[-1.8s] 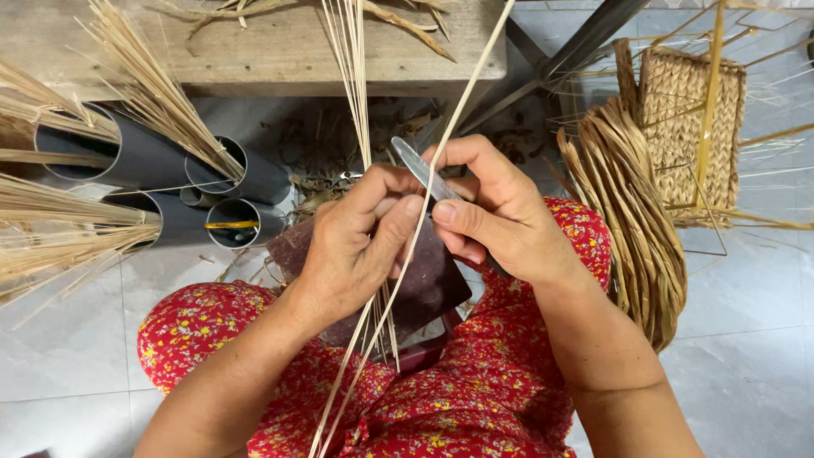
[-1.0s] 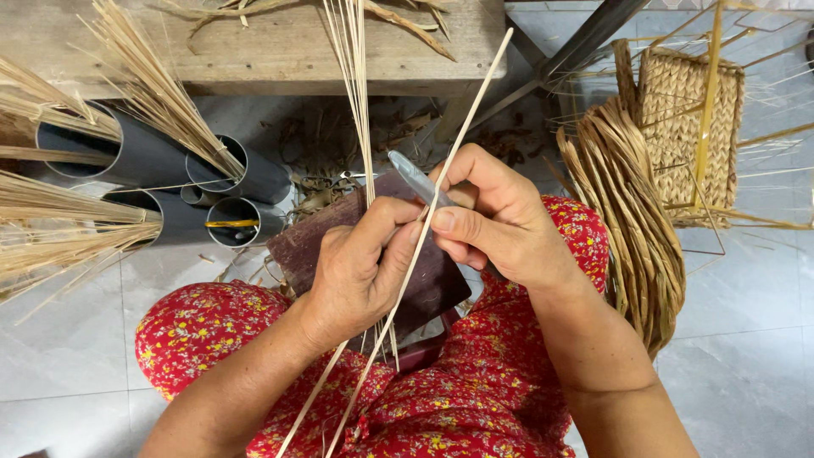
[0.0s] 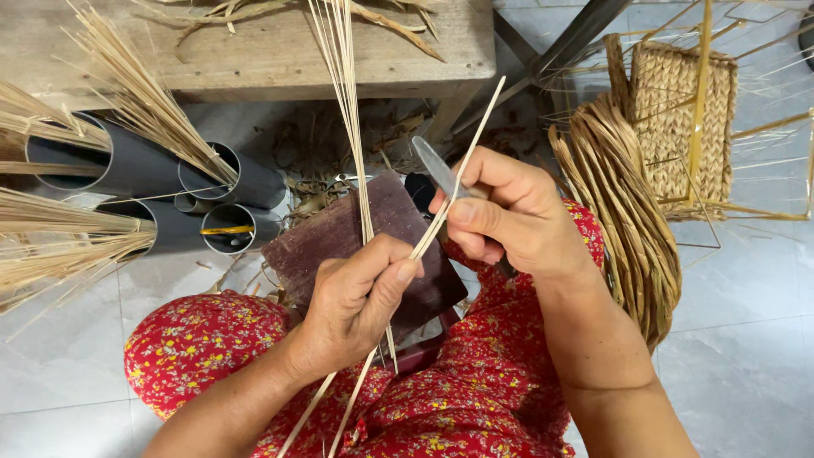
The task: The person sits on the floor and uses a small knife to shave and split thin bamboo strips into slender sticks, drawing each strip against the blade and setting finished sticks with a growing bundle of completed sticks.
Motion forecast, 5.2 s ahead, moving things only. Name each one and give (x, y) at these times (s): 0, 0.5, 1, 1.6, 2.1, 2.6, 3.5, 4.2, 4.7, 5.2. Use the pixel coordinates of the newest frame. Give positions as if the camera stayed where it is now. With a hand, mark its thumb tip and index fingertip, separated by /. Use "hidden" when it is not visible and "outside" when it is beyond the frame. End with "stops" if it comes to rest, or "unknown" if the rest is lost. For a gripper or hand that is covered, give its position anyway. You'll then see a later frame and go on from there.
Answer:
small knife with black handle: (463, 197) (439, 210) (438, 206) (605, 159) (439, 175) (439, 156) (382, 231) (454, 133) (504, 64) (507, 46)
thin bamboo strip: (407, 267) (391, 273) (385, 279) (387, 298) (371, 262) (378, 260) (334, 266) (236, 253) (282, 239) (378, 178)
slender bamboo stick: hidden hidden hidden hidden hidden hidden (334, 344) (395, 227) (433, 156) (420, 176)
left hand: (410, 264)/(413, 268) (405, 252)/(411, 268) (401, 264)/(405, 279) (405, 276)/(406, 287) (396, 199)/(405, 209) (399, 186)/(408, 195) (358, 120)/(358, 117) (195, 98)/(204, 87) (278, 104)/(283, 94) (367, 200)/(383, 187)
right hand: (456, 204)/(445, 204) (437, 214)/(426, 201) (437, 208)/(423, 212) (568, 69)/(550, 83) (409, 172)/(410, 170) (403, 155)/(408, 162) (349, 237)/(350, 239) unknown

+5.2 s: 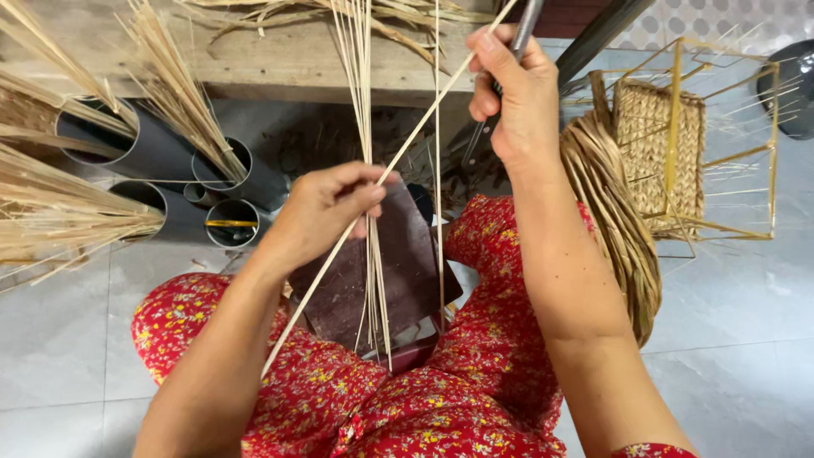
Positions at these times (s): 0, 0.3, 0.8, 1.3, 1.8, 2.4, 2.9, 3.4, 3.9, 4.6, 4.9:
small knife with black handle: (509, 61) (602, 62) (464, 160) (475, 159) (469, 197) (468, 225) (475, 233) stops
thin bamboo strip: (387, 173) (433, 133) (416, 160) (390, 158) (362, 191) (323, 208) (320, 205) (314, 203) (308, 203) (301, 203) (301, 206)
left hand: (375, 193)/(390, 184) (237, 277)/(254, 256) (344, 197)/(346, 160) (397, 162)/(408, 131) (406, 179)/(412, 157) (422, 194)/(423, 178) (425, 205)/(421, 188) stops
right hand: (486, 40)/(481, 44) (630, 5)/(621, 18) (431, 160)/(436, 159) (476, 146)/(454, 137) (472, 187)/(453, 146) (473, 198)/(450, 178) (479, 207)/(449, 196) (478, 207)/(453, 198) (478, 210)/(452, 200) (471, 209)/(454, 196) (472, 205)/(455, 197)

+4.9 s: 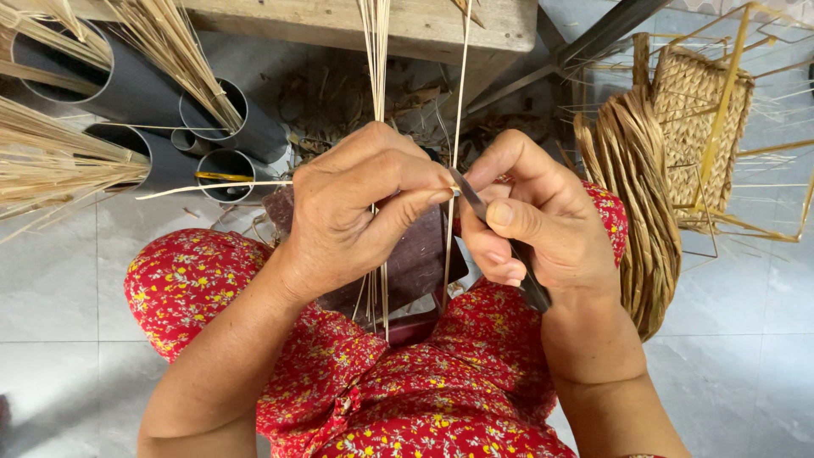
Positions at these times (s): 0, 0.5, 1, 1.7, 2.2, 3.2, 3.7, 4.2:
small knife with black handle: (496, 232) (495, 228) (500, 231) (501, 227) (505, 236) (500, 232) (493, 222) (488, 215)
thin bamboo strip: (303, 183) (300, 187) (328, 204) (341, 207) (327, 197) (316, 195) (315, 198) (309, 195)
right hand: (501, 202)/(480, 186) (496, 196)/(482, 184) (505, 197)/(482, 183) (508, 188)/(489, 180) (508, 203)/(485, 193) (491, 199)/(480, 190) (492, 184)/(482, 176) (490, 178)/(477, 176)

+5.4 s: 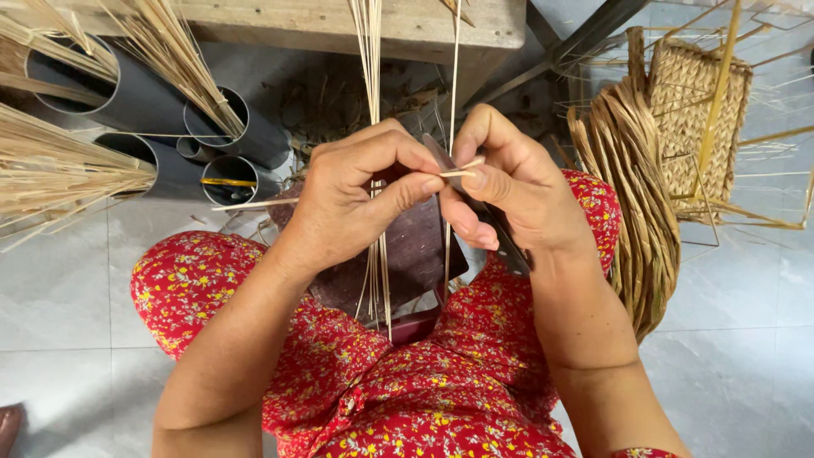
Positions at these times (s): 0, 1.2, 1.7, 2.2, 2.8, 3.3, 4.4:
small knife with black handle: (476, 204) hidden (452, 277) (455, 261) (500, 193) (463, 215) (456, 224)
thin bamboo strip: (337, 195) hidden (464, 161) (460, 165) (467, 190) (432, 204) (411, 247)
left hand: (434, 184)/(429, 170) (295, 172)/(310, 161) (404, 306)/(420, 304) (403, 302)/(400, 309) (393, 355)/(387, 349) (425, 238)/(432, 253) (415, 253)/(425, 259)

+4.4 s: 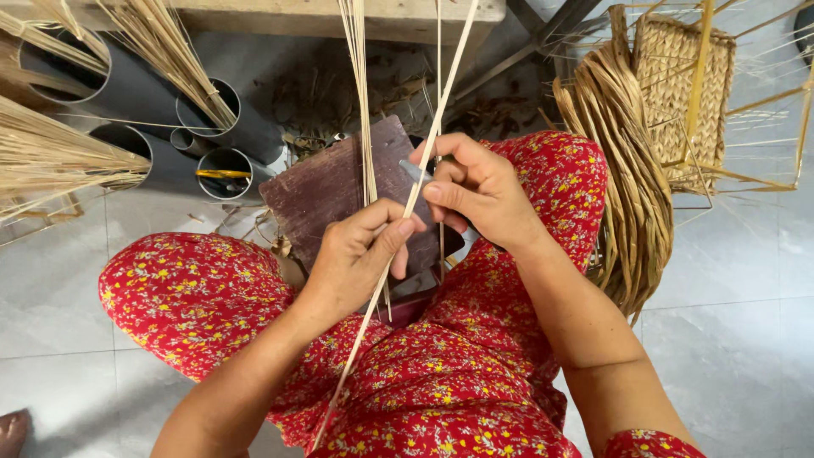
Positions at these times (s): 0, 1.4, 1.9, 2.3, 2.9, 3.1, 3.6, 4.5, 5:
small knife with black handle: (448, 193) (509, 166) (466, 185) (500, 168) (451, 207) (404, 214) (477, 97) (508, 82) (508, 84)
thin bamboo strip: (404, 219) (429, 215) (400, 223) (384, 253) (326, 220) (358, 207) (415, 185) (463, 148) (463, 136)
slender bamboo stick: hidden hidden hidden hidden hidden hidden hidden (400, 111) (423, 82)
left hand: (409, 223)/(419, 230) (374, 306)/(382, 312) (391, 244)/(405, 250) (352, 297)/(367, 302) (331, 190)/(343, 187) (377, 104)/(387, 104) (412, 162)/(419, 164) (380, 67)/(385, 70) (439, 136)/(446, 127)
right hand: (429, 187)/(418, 163) (488, 134)/(478, 127) (449, 156)/(440, 141) (488, 136)/(477, 125) (426, 170)/(417, 157) (373, 207)/(366, 200) (439, 54)/(438, 61) (485, 34)/(478, 32) (486, 34)/(488, 30)

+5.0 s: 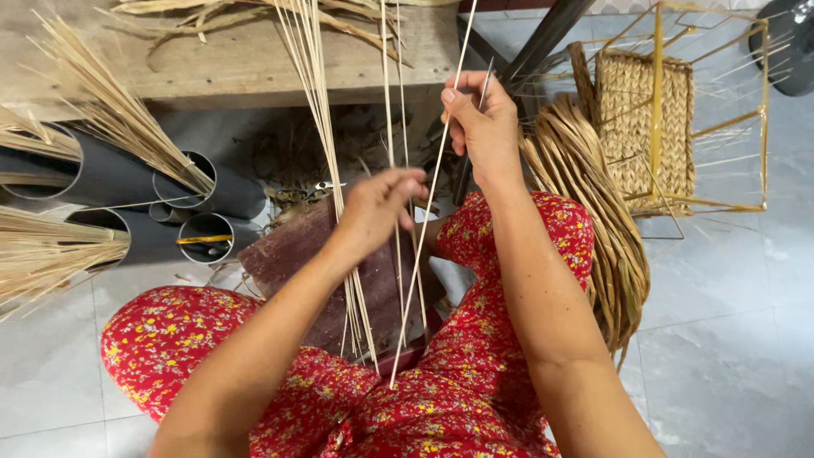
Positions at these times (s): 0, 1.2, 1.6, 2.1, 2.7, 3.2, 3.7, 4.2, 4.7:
small knife with black handle: (473, 134) (488, 155) (436, 191) (403, 198) (402, 159) (401, 220) (397, 232) stops
thin bamboo strip: (435, 184) (210, 263) (235, 249) (268, 236) (261, 213) (356, 185) stops
left hand: (412, 186)/(419, 175) (358, 268)/(355, 241) (346, 184)/(345, 157) (355, 192)/(350, 171) (323, 164)/(308, 139) (366, 192)/(355, 171) (360, 187)/(346, 170) (361, 191)/(351, 175) (355, 191)/(348, 174)
right hand: (446, 91)/(449, 85) (440, 154)/(437, 148) (407, 160)/(401, 122) (378, 198)/(385, 115) (399, 172)/(393, 112) (403, 216)/(377, 153) (406, 225)/(382, 166) (407, 228)/(384, 169) (405, 230)/(380, 173)

